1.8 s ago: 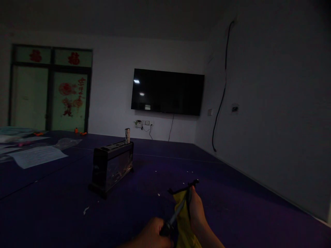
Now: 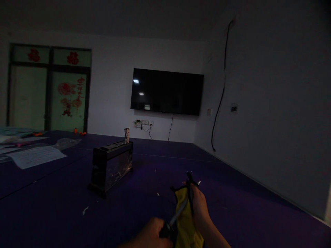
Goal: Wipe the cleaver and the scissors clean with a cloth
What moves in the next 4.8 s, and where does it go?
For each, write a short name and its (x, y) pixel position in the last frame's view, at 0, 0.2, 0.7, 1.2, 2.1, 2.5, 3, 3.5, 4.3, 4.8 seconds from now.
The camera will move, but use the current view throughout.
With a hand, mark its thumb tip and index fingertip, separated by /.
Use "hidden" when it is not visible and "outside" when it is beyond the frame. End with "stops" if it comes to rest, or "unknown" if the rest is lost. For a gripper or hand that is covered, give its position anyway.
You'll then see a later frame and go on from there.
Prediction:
right hand: (190, 184)/(185, 185) (189, 184)/(184, 184) (187, 186)/(183, 190) (195, 183)/(190, 187) (194, 185)/(189, 190) (190, 186)/(186, 192) (191, 185)/(187, 190) (192, 185)/(188, 188) (185, 187)/(181, 193) (184, 188)/(180, 192)

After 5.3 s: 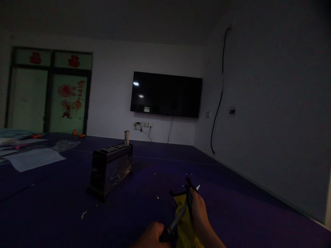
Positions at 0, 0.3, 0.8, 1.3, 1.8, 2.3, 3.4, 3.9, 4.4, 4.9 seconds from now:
right hand: (190, 189)/(185, 192) (189, 189)/(184, 192) (188, 190)/(182, 194) (184, 193)/(179, 197) (185, 192)/(180, 196) (187, 190)/(181, 194) (182, 195)/(178, 199) (187, 191)/(181, 194) (187, 191)/(181, 195) (184, 194)/(179, 200)

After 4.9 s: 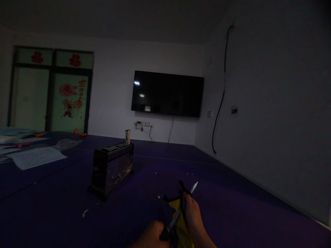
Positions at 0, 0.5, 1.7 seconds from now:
left hand: outside outside (169, 246)/(171, 237)
right hand: (184, 193)/(179, 199) (181, 194)/(177, 200) (174, 197)/(170, 205)

